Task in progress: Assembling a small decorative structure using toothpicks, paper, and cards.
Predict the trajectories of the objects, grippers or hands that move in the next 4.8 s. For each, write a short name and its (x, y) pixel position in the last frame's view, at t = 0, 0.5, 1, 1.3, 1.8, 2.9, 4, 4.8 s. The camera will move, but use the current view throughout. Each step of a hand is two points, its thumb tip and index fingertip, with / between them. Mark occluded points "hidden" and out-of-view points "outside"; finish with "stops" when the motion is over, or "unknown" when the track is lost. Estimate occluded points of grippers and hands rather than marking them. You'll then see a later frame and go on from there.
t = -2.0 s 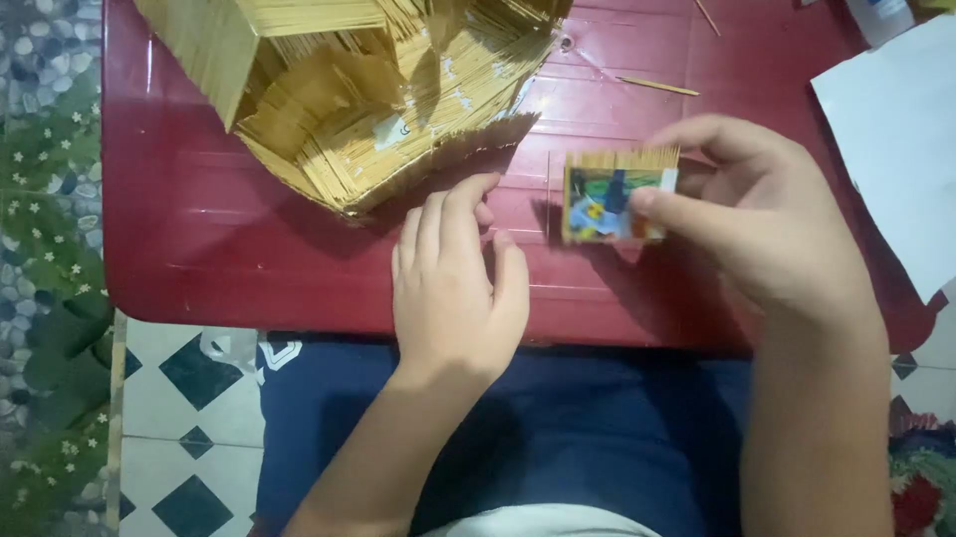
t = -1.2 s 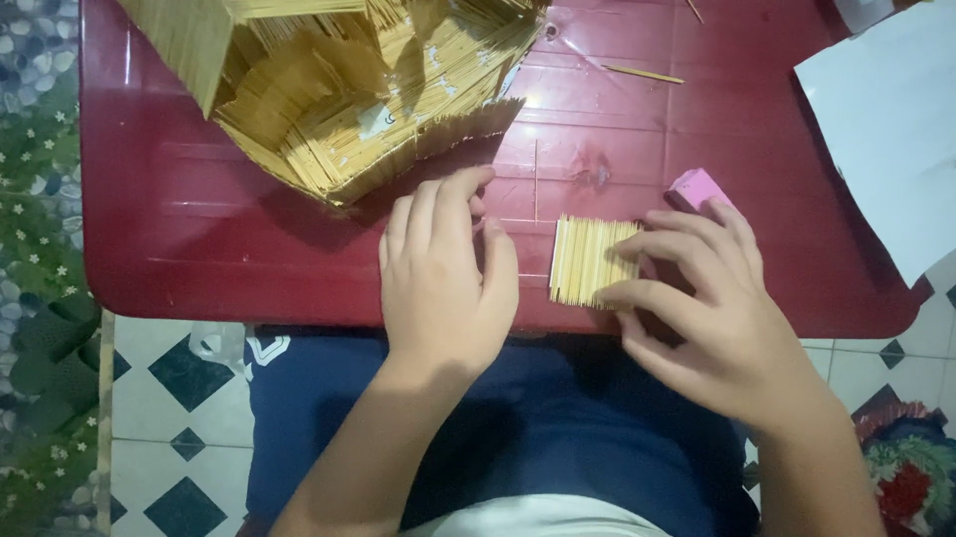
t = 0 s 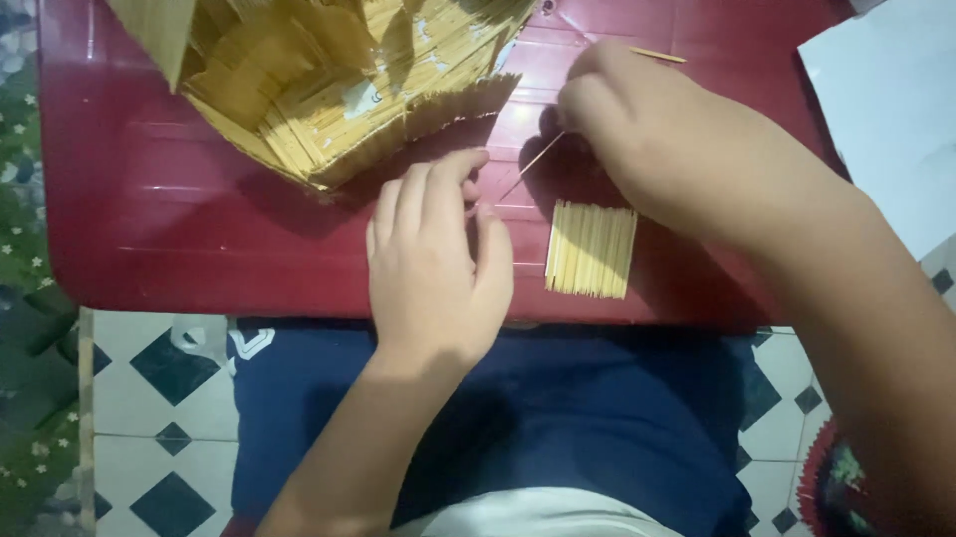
single thin toothpick: (533, 163) (568, 264) hidden hidden hidden (555, 232) (557, 233) hidden
left hand: (480, 218)/(487, 163) (525, 240)/(519, 194) (552, 264)/(530, 199) (552, 261)/(524, 199) (552, 263)/(520, 205) (551, 252)/(534, 207) (550, 253)/(537, 212) (491, 221)/(511, 193)
right hand: (572, 119)/(572, 126) (609, 250)/(588, 234) (579, 226)/(556, 250) (580, 219)/(555, 239) (580, 218)/(543, 216) (570, 212)/(562, 194) (572, 212)/(572, 205) (605, 261)/(539, 196)

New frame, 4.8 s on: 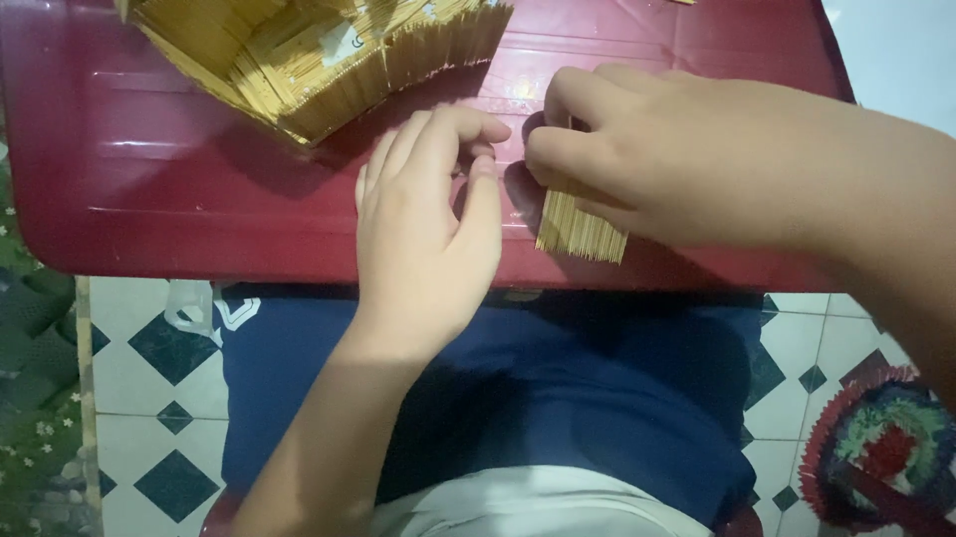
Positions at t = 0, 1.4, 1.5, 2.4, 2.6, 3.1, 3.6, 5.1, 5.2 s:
toothpick panel with colorful picture card: (583, 219) (612, 117) (612, 117) (518, 101) (518, 101) (527, 107) (534, 103) stops
left hand: (480, 172)/(502, 141) (465, 161)/(491, 139) (465, 161)/(492, 139) (445, 173)/(475, 144) (454, 176)/(471, 133) (467, 177)/(474, 118) (472, 179)/(481, 90) (530, 157)/(480, 80) (532, 156)/(477, 83)
right hand: (605, 222)/(534, 153) (640, 130)/(669, 118) (640, 126)/(666, 125) (614, 189)/(607, 165) (630, 157)/(608, 88) (635, 171)/(603, 97) (585, 247)/(618, 163) (567, 149)/(561, 58) (558, 154)/(555, 65)

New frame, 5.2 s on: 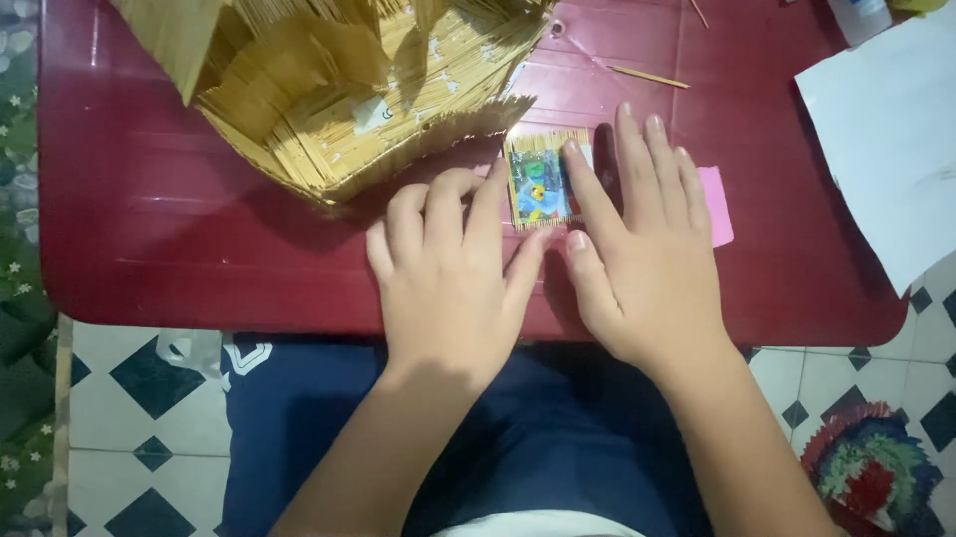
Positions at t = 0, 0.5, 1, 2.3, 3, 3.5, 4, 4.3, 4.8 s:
toothpick panel with colorful picture card: (548, 180) (547, 179) (551, 178) (567, 197) (572, 181) (578, 182) (576, 179) (579, 173) (592, 147)
single thin toothpick: hidden hidden hidden (522, 175) (527, 177) (531, 179) (530, 186) (529, 186) (534, 201)
left hand: (545, 227)/(498, 163) (538, 218)/(499, 162) (539, 214)/(497, 159) (534, 246)/(530, 166) (542, 236)/(513, 156) (522, 229)/(528, 156) (517, 235)/(516, 157) (516, 235)/(519, 169) (514, 236)/(511, 187)
right hand: (572, 229)/(568, 148) (556, 244)/(565, 153) (585, 274)/(568, 190) (608, 241)/(548, 202) (603, 235)/(588, 190) (587, 267)/(551, 232) (587, 268)/(562, 228) (589, 267)/(572, 227) (612, 238)/(615, 199)

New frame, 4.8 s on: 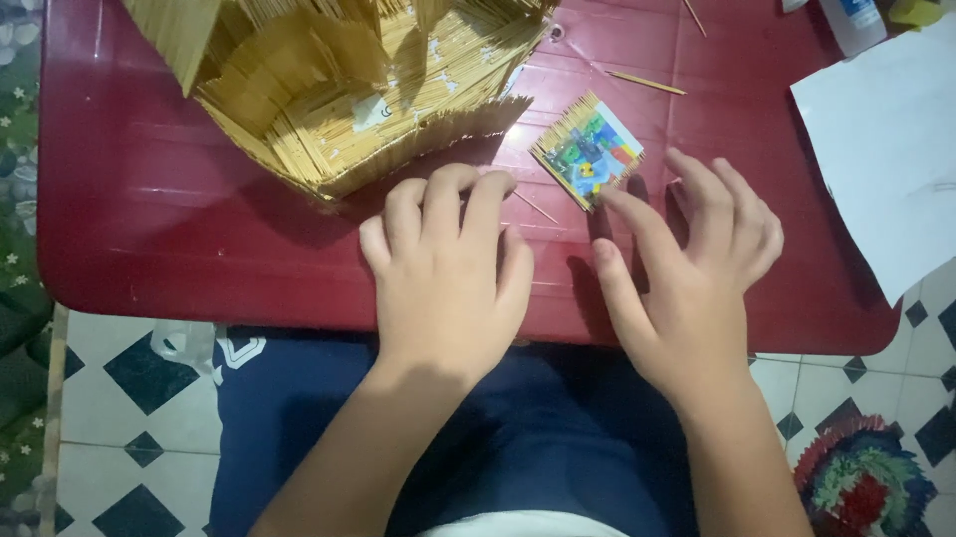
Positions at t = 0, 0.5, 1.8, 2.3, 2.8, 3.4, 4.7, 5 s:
toothpick panel with colorful picture card: (587, 151) (588, 152) (588, 152) (588, 152) (590, 146) (599, 149) (607, 175) (607, 175)
single thin toothpick: (529, 203) (516, 197) (520, 200) (518, 228) (515, 225) (517, 224) (528, 312) (538, 356)
small pink block: (691, 194) (691, 194) (691, 194) (691, 194) (691, 194) (691, 194) (768, 373) (623, 447)
left hand: (508, 237)/(506, 189) (490, 233)/(492, 179) (489, 241)/(491, 191) (483, 225)/(470, 202) (466, 239)/(476, 200) (468, 238)/(479, 206) (520, 318)/(543, 296) (530, 381)/(533, 384)
right hand: (605, 241)/(609, 203) (571, 284)/(584, 229) (550, 338)/(545, 273) (583, 291)/(582, 223) (590, 207)/(601, 132) (618, 195)/(634, 140) (668, 318)/(707, 272) (570, 412)/(597, 380)

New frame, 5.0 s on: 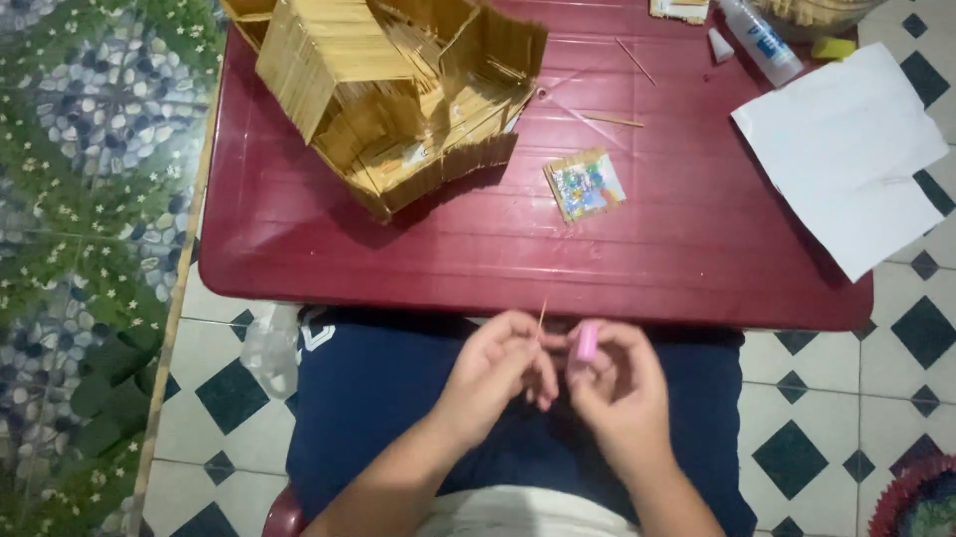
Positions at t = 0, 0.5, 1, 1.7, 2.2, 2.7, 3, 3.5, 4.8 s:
single thin toothpick: (541, 321) hidden hidden hidden (559, 349) (562, 352) (556, 353) (550, 343) (549, 236)
small pink block: (584, 346) (563, 332) (580, 345) (570, 338) (645, 313) (611, 311) (628, 308) (582, 312) (632, 174)
left hand: (534, 339)/(539, 346) (535, 358)/(538, 367) (543, 369)/(540, 376) (549, 376)/(555, 372) (543, 371)/(552, 369) (542, 371)/(554, 372) (536, 369)/(549, 372) (532, 365)/(545, 367) (539, 244)/(548, 241)
right hand: (571, 370)/(590, 342) (573, 366)/(583, 350) (591, 382)/(601, 366) (584, 366)/(587, 357) (645, 354)/(664, 345) (624, 351)/(633, 335) (622, 353)/(621, 341) (605, 356)/(602, 341) (643, 218)/(646, 205)

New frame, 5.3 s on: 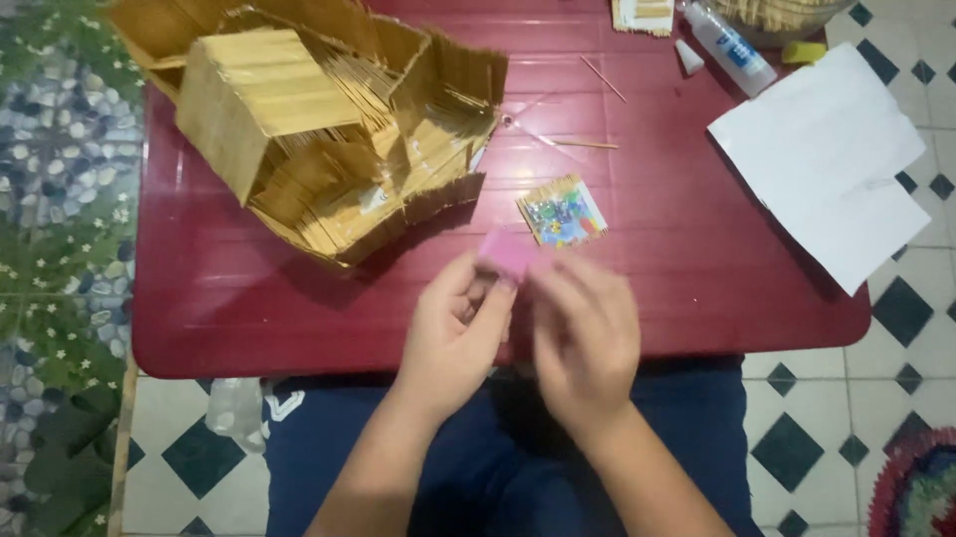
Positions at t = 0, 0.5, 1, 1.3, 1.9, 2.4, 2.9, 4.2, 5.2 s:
small pink block: (509, 254) (536, 255) (579, 224) (575, 232) (527, 252) (596, 225) (623, 218) (525, 259) (622, 220)
left hand: (511, 281)/(527, 272) (512, 282)/(526, 279) (518, 280)/(520, 294) (520, 286)/(526, 298) (516, 284)/(538, 270) (513, 286)/(530, 292) (510, 285)/(531, 294) (509, 283)/(534, 290) (510, 281)/(538, 288)
right hand: (543, 289)/(533, 270) (554, 274)/(549, 262) (596, 262)/(594, 244) (587, 270)/(591, 252) (555, 282)/(549, 264) (600, 264)/(624, 241) (619, 255)/(660, 231) (545, 279)/(559, 247) (610, 261)/(640, 239)

